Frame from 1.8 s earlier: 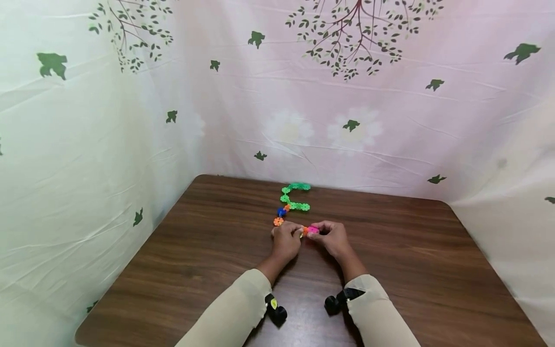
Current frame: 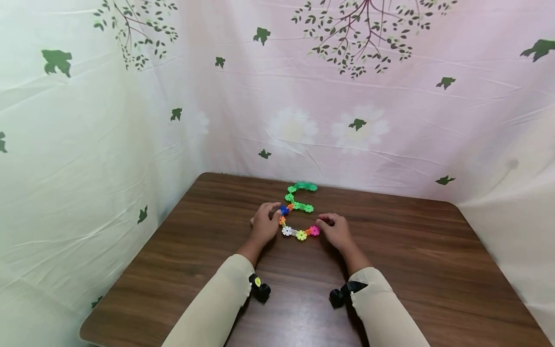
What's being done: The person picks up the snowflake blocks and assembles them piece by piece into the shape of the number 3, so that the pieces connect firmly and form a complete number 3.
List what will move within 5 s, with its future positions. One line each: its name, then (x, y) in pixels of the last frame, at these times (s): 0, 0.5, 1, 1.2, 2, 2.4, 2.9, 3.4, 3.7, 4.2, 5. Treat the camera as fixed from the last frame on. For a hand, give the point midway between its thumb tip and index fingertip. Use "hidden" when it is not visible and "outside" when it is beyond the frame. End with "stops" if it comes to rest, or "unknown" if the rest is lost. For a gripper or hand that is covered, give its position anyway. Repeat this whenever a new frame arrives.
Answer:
pink snowflake block: (315, 230) (315, 231) (315, 231) (314, 231) (317, 232) (323, 230) (336, 225) (335, 227) (338, 210) (344, 195) (338, 182)
multicolored snowflake block assembly: (294, 205) (294, 205) (294, 205) (294, 205) (295, 205) (297, 204) (304, 205) (304, 207) (306, 205) stops
left hand: (284, 208) (287, 203) (291, 204) (293, 205) (293, 205) (292, 198) (296, 205) (300, 205) (301, 203) (305, 198) (307, 201)
right hand: (323, 221) (318, 213) (314, 210) (315, 210) (316, 211) (319, 210) (327, 210) (328, 212) (334, 208) (336, 201) (334, 201)

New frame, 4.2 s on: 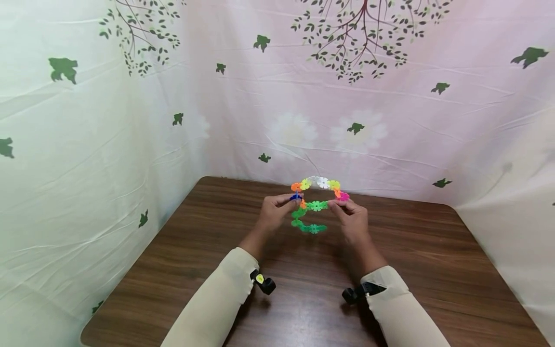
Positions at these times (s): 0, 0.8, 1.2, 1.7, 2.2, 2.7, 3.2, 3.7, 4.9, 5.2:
pink snowflake block: (343, 197) (337, 185) (328, 179) (326, 178) (325, 179) (318, 179) (311, 179) (307, 181) (291, 178) (287, 177)
left hand: (305, 200) (307, 204) (309, 204) (312, 207) (313, 209) (316, 204) (317, 203) (315, 203) (308, 196) (308, 194)
right hand: (336, 203) (334, 203) (324, 206) (324, 207) (328, 206) (324, 207) (322, 208) (320, 210) (318, 210) (315, 210)

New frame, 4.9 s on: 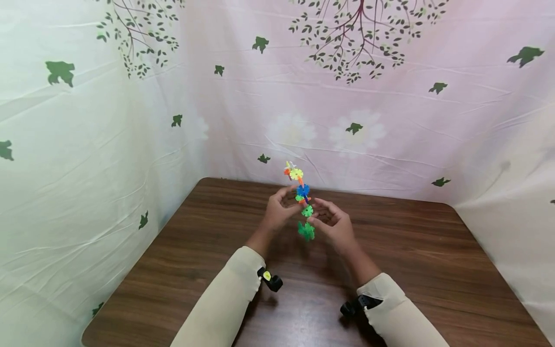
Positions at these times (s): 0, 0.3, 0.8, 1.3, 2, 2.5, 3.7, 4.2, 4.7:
pink snowflake block: (290, 178) (286, 177) (283, 179) (289, 181) (291, 182) (299, 186) (304, 204) (303, 209) (303, 211)
multicolored snowflake block assembly: (304, 202) (307, 200) (309, 199) (319, 199) (320, 204) (326, 208) (327, 220) (326, 225) (325, 227)
left hand: (307, 196) (307, 194) (308, 194) (311, 197) (307, 200) (313, 205) (316, 218) (314, 222) (315, 225)
right hand: (317, 210) (314, 210) (316, 207) (326, 204) (330, 206) (341, 205) (341, 217) (339, 222) (338, 227)

